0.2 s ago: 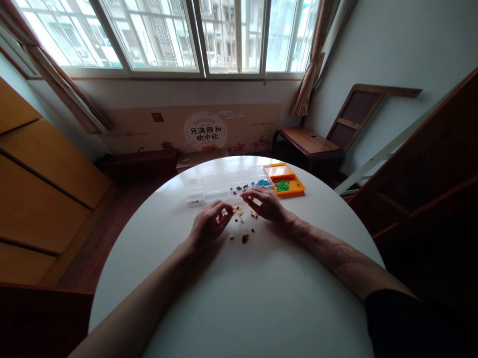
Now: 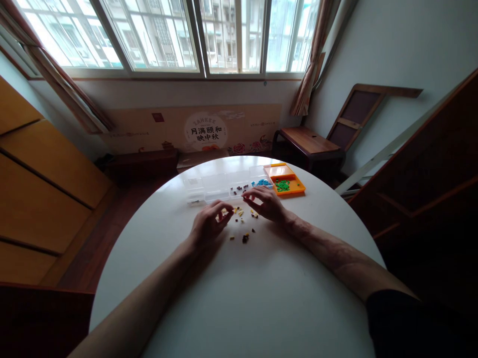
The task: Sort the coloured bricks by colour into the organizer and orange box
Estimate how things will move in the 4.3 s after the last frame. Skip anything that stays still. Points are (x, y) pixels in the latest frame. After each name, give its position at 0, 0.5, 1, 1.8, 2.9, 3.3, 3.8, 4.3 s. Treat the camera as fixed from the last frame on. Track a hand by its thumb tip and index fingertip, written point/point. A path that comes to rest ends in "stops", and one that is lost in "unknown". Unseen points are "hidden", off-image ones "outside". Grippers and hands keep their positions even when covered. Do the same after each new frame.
small brown brick: (243, 196) (245, 191) (249, 187) hidden hidden hidden hidden hidden
small brown brick: hidden hidden hidden (234, 209) (236, 206) (244, 184) hidden hidden
left hand: (231, 213)/(232, 213) (230, 213)/(231, 213) (231, 211)/(234, 211) (233, 211)/(231, 213) (230, 208)/(232, 209) (224, 211)/(226, 213) (218, 228)/(224, 221) (221, 222)/(226, 221)
right hand: (244, 200)/(243, 199) (248, 194)/(244, 193) (250, 189)/(248, 188) (237, 214)/(236, 210) (239, 208)/(240, 209) (245, 184)/(245, 184) (254, 195)/(251, 197) (253, 196)/(251, 199)

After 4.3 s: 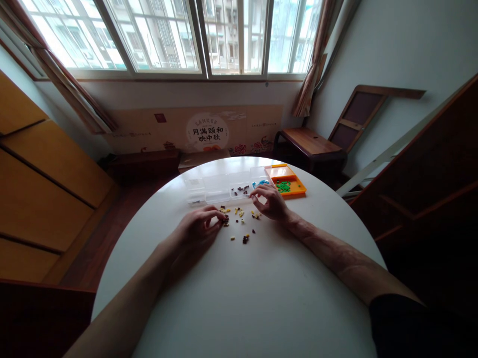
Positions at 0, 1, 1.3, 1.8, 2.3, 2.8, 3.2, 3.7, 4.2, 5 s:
small brown brick: hidden hidden hidden hidden (226, 220) (228, 216) (236, 214) (246, 193) hidden hidden
small brown brick: hidden hidden hidden hidden hidden hidden hidden (229, 210) (237, 206) (247, 189)
left hand: (221, 223)/(227, 222) (226, 223)/(229, 222) (226, 222)/(229, 222) (227, 221)/(226, 221) (225, 221)/(226, 222) (226, 217)/(226, 218) (233, 218)/(233, 217) (228, 212)/(228, 212) (229, 211)/(228, 211) (225, 214)/(225, 214)
right hand: (253, 197)/(251, 200) (252, 199)/(250, 202) (252, 199)/(250, 202) (252, 200)/(249, 203) (251, 200)/(249, 204) (248, 206)/(246, 208) (238, 217)/(239, 216) (248, 193)/(248, 195) (241, 208)/(240, 208) (248, 191)/(248, 192)

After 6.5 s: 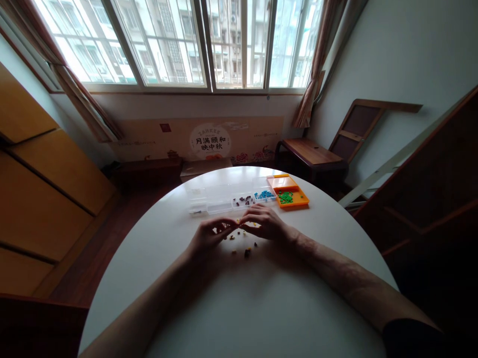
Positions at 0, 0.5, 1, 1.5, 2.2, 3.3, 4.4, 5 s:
small brown brick: (239, 225) (253, 200) hidden hidden hidden hidden hidden hidden
small brown brick: hidden hidden (229, 225) (238, 224) (253, 200) hidden hidden hidden
small brown brick: hidden hidden hidden hidden hidden (232, 221) (245, 215) (253, 203)
left hand: (237, 227)/(237, 226) (221, 234)/(226, 230) (229, 227)/(230, 228) (239, 223)/(237, 226) (224, 230)/(225, 227) (232, 222)/(232, 221) (222, 224)/(223, 225) (227, 225)/(227, 227)
right hand: (241, 227)/(240, 226) (253, 200)/(254, 202) (248, 212)/(247, 213) (239, 232)/(240, 226) (255, 199)/(254, 198) (244, 224)/(243, 224) (246, 216)/(248, 218) (255, 204)/(252, 203)

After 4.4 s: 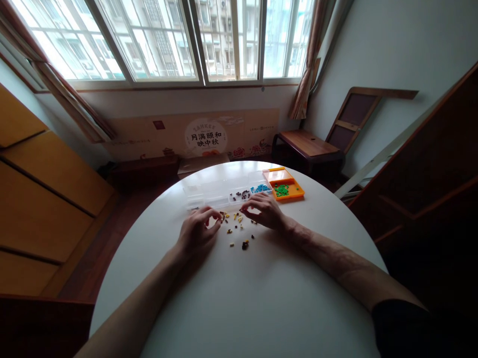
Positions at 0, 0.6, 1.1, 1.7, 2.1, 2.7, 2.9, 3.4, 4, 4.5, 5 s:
small brown brick: (240, 210) (249, 198) hidden hidden hidden hidden hidden hidden hidden hidden hidden
small brown brick: hidden hidden (224, 220) (234, 220) (240, 204) hidden hidden hidden hidden hidden hidden
small brown brick: hidden hidden hidden hidden hidden hidden hidden (221, 219) (221, 218) (234, 219) (237, 215)
left hand: (219, 220)/(220, 221) (223, 220)/(224, 222) (222, 219)/(222, 221) (232, 220)/(231, 223) (220, 221)/(223, 220) (219, 217)/(221, 213) (219, 219)/(224, 217) (217, 221)/(220, 219) (219, 219)/(219, 220) (231, 221)/(232, 221) (225, 219)/(227, 219)
right hand: (242, 211)/(244, 212) (250, 199)/(248, 198) (242, 215)/(240, 213) (238, 224)/(236, 221) (244, 205)/(242, 207) (250, 199)/(249, 201) (249, 200)/(249, 203) (247, 204)/(247, 206) (247, 206)/(246, 207) (237, 225)/(236, 220) (240, 216)/(239, 216)

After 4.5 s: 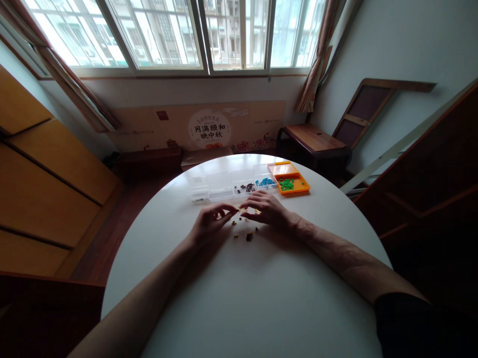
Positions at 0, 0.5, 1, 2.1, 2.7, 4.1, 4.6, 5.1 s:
small brown brick: (238, 210) (241, 206) (254, 189) hidden hidden hidden hidden hidden
small brown brick: hidden hidden hidden (225, 211) (239, 212) hidden hidden hidden
small brown brick: hidden hidden hidden hidden hidden (228, 207) (238, 211) (253, 187)
left hand: (236, 213)/(236, 212) (230, 210)/(231, 210) (221, 217)/(220, 213) (223, 212)/(223, 213) (236, 213)/(236, 216) (227, 208)/(227, 208) (237, 213)/(235, 214) (230, 211)/(230, 209)
right hand: (242, 216)/(240, 212) (244, 207)/(243, 208) (255, 189)/(255, 191) (249, 203)/(248, 204) (241, 216)/(241, 215) (246, 206)/(244, 207) (241, 212)/(241, 213) (253, 189)/(252, 190)

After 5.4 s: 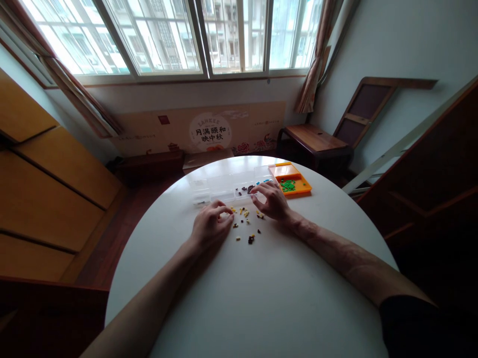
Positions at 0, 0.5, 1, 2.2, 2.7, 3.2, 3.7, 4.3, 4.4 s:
small dark brown brick: (259, 232) (259, 232) (259, 232) (259, 232) (257, 229) (248, 186) hidden hidden hidden
small brown brick: hidden hidden hidden (251, 239) (251, 239) (251, 239) (251, 238) (251, 201) (252, 186)
right hand: (253, 196)/(252, 195) (242, 218)/(242, 215) (243, 216)/(243, 215) (261, 225)/(259, 223) (260, 230)/(258, 232) (251, 186)/(248, 187) (254, 241)/(249, 239) (252, 203)/(252, 204) (252, 187)/(252, 188)

